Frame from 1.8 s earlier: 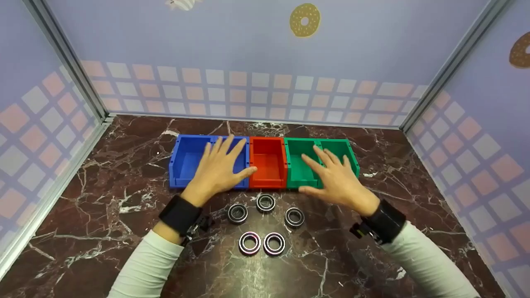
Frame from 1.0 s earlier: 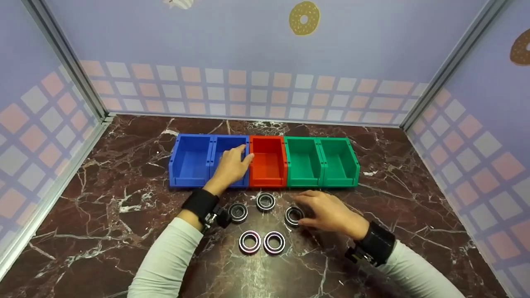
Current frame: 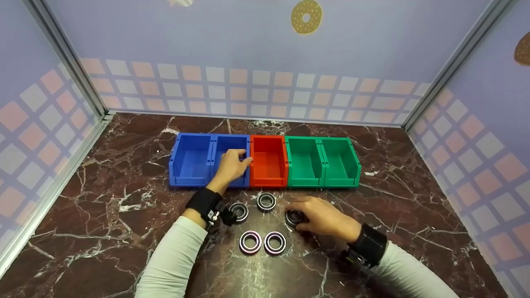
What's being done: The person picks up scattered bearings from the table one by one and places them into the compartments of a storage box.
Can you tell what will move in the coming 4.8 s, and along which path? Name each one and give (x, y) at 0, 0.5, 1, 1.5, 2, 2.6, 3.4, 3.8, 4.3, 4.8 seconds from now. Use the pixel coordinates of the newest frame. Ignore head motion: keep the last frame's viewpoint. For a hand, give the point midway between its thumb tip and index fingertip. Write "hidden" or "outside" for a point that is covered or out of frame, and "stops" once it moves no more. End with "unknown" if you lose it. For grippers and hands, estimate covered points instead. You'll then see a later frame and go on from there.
black and silver ball bearing: (295, 217) (295, 217) (295, 216) (296, 215) (300, 207) (303, 197) (310, 176) (314, 166) (321, 156) (328, 150)
right hand: (288, 215) (287, 214) (288, 216) (288, 213) (293, 206) (294, 196) (302, 177) (306, 167) (312, 156) (318, 149)

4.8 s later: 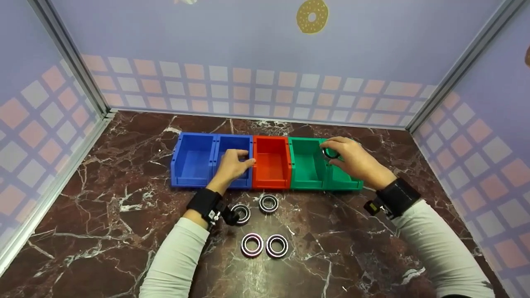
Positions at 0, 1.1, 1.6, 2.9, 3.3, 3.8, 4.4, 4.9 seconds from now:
black and silver ball bearing: (332, 152) (340, 151) (340, 153) (339, 162) (338, 164) stops
right hand: (322, 152) (329, 149) (331, 152) (329, 159) (328, 159) (328, 162) stops

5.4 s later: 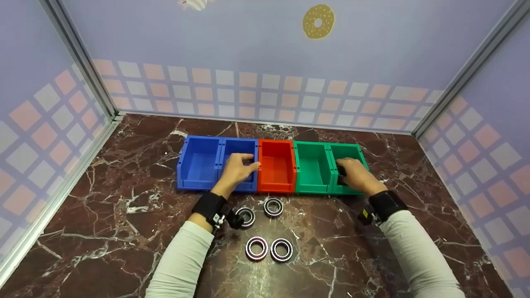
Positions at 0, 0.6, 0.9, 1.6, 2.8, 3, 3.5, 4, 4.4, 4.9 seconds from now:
right hand: (334, 167) (336, 162) (324, 171) (285, 227) (275, 253) (275, 253) (276, 253) (276, 254) (276, 251) (278, 244)

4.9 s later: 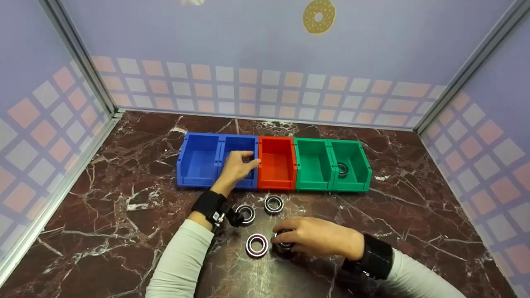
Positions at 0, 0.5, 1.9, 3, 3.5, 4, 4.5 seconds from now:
black and silver ball bearing: (285, 240) (288, 228) (299, 198) (305, 174) (307, 166) (310, 158) (313, 155)
right hand: (278, 241) (282, 232) (291, 198) (297, 176) (298, 167) (302, 160) (305, 157)

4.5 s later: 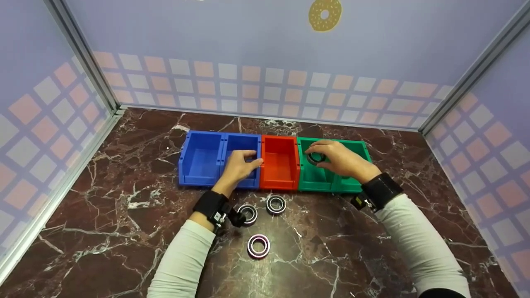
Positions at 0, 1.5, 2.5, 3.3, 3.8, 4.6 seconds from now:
black and silver ball bearing: (316, 156) (313, 161) (312, 165) stops

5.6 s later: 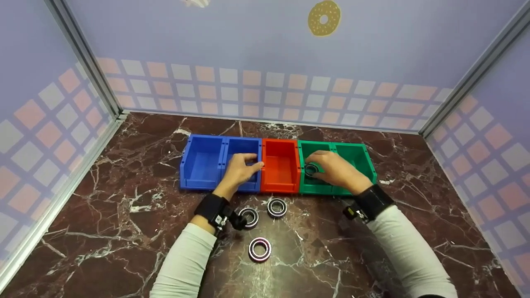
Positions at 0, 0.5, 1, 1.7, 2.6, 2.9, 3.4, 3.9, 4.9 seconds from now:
right hand: (305, 166) (301, 179) (282, 213) (270, 218) (270, 212) (269, 211) (270, 211) (269, 213) (273, 207)

